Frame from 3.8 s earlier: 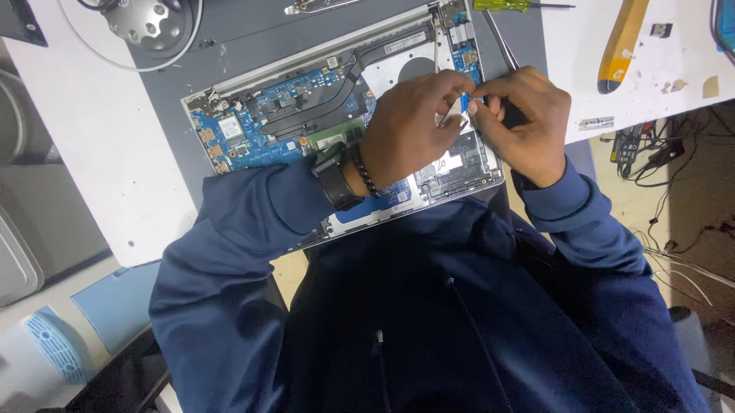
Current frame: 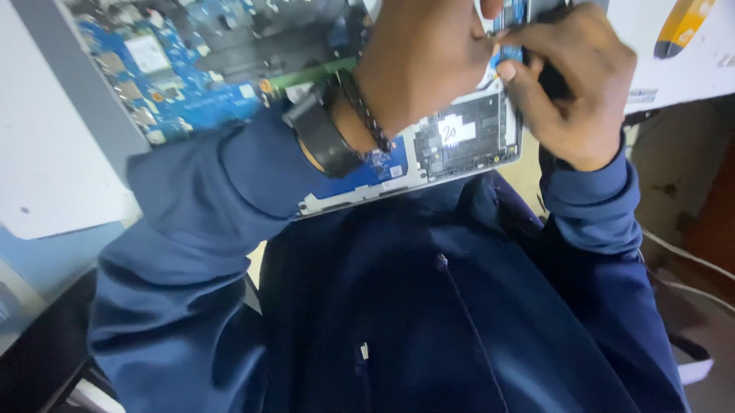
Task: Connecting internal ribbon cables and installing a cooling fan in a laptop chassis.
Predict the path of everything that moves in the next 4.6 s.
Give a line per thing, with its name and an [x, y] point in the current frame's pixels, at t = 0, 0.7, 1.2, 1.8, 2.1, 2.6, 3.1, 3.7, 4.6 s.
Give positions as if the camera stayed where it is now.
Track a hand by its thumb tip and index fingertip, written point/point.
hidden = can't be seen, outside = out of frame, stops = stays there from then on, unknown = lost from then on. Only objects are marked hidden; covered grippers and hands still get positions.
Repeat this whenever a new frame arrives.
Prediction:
flat ribbon cable with blue tab: [488, 69] [491, 68] [493, 67] [499, 75] [494, 53] [504, 61] [504, 39] [506, 33] [503, 39]
right hand: [502, 68]/[504, 46] [507, 64]/[518, 38] [506, 57]/[514, 38] [504, 64]/[515, 43] [507, 61]/[517, 44] [511, 58]/[520, 43] [511, 55]/[522, 39] [512, 76]/[527, 58] [508, 73]/[524, 56]

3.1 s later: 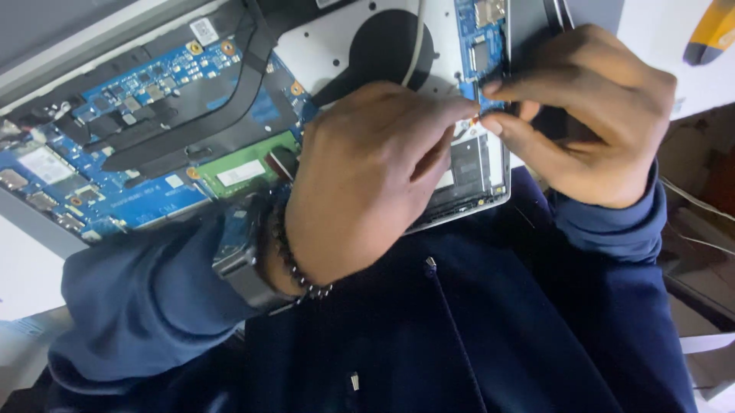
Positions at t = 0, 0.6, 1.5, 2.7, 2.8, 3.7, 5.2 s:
flat ribbon cable with blue tab: [464, 101] [467, 92] [465, 94] [465, 98] [466, 93] [464, 114] [460, 126]
left hand: [448, 127]/[466, 107] [463, 119]/[443, 111] [423, 108]/[430, 141] [429, 104]/[433, 109] [437, 97]/[441, 77] [459, 95]/[450, 96] [442, 93]/[435, 117]
right hand: [479, 106]/[492, 85] [485, 120]/[503, 97] [480, 116]/[499, 94] [483, 110]/[500, 88] [483, 106]/[499, 84] [475, 112]/[485, 90] [511, 107]/[477, 91]

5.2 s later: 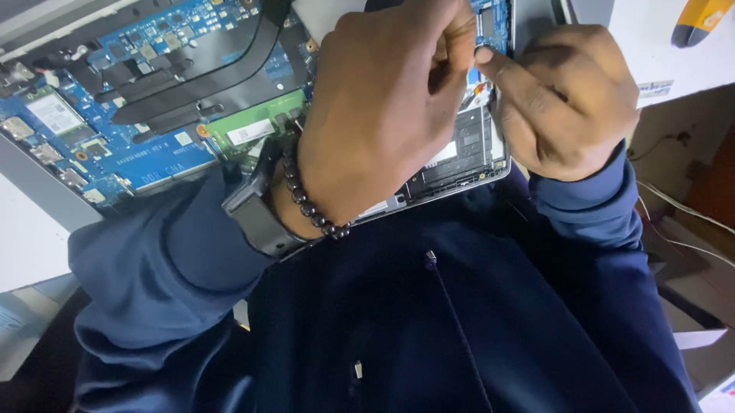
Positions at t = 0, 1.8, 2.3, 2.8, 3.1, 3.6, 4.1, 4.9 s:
flat ribbon cable with blue tab: [472, 79] hidden hidden hidden hidden hidden [426, 75] [426, 75]
left hand: [455, 49]/[450, 66] [462, 84]/[450, 90] [455, 74]/[448, 77] [444, 65]/[452, 70] [424, 81]/[415, 98] [425, 86]/[440, 69] [304, 246]/[341, 213] [222, 281]/[225, 273]

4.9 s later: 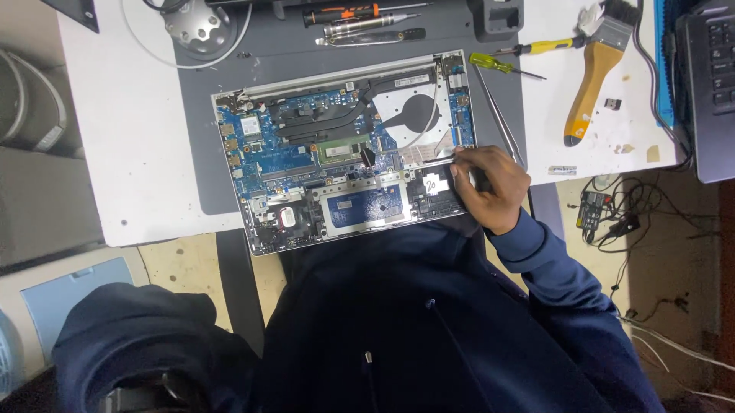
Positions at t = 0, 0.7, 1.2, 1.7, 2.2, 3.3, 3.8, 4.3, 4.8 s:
left hand: [242, 338]/[248, 329] [283, 336]/[285, 331] [292, 357]/[293, 348] [304, 199]/[299, 185] [335, 197]/[326, 165] [286, 187]/[258, 159] [298, 192]/[288, 175] [287, 136]/[294, 129] [344, 163]/[342, 109]
right hand: [454, 164]/[456, 154] [456, 166]/[460, 156] [457, 168]/[462, 160] [459, 170]/[460, 161] [460, 170]/[463, 163] [468, 172]/[476, 165] [468, 169]/[475, 165] [466, 172]/[473, 170] [465, 172]/[471, 173]

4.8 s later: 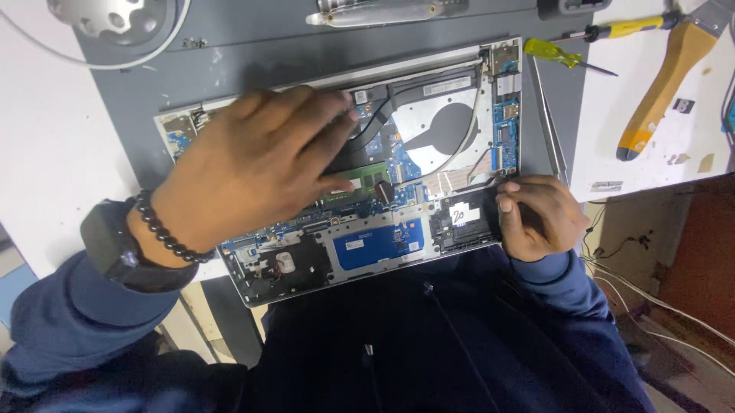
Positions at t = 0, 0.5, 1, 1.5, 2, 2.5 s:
gray cable with black connector: [465, 140] [465, 140] [458, 151] [483, 133] [489, 150] [489, 150]
left hand: [351, 192]/[347, 120] [406, 169]/[412, 103] [399, 160]/[412, 104] stops
right hand: [505, 195]/[509, 191] [503, 195]/[506, 191] [470, 144]/[465, 131] [496, 120]/[488, 118] [491, 134]/[497, 138] [545, 139]/[527, 134]

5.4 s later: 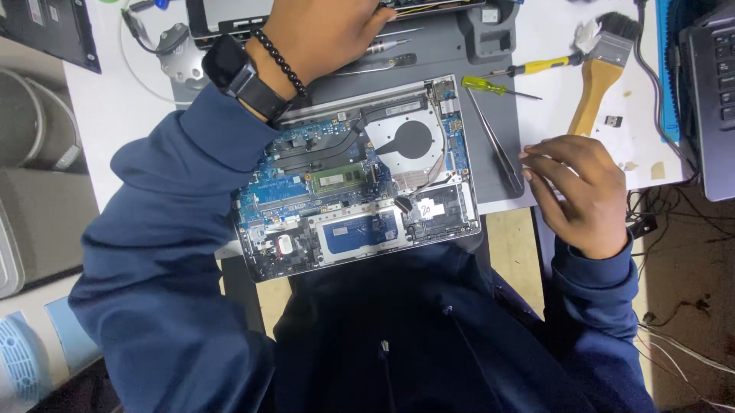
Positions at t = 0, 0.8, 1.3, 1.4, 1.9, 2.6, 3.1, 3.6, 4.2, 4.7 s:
black laptop cooling fan: hidden hidden [405, 14] [416, 81] [406, 183] [404, 176] [408, 148] [407, 148] [405, 141] [405, 140]
right hand: [529, 165]/[524, 160] [522, 172]/[517, 167] [511, 178]/[507, 171] [488, 193]/[489, 182] [433, 206]/[455, 151] [422, 205]/[441, 175] [427, 173]/[440, 151] [432, 170]/[442, 145] [444, 165]/[447, 131] [454, 152]/[455, 138]

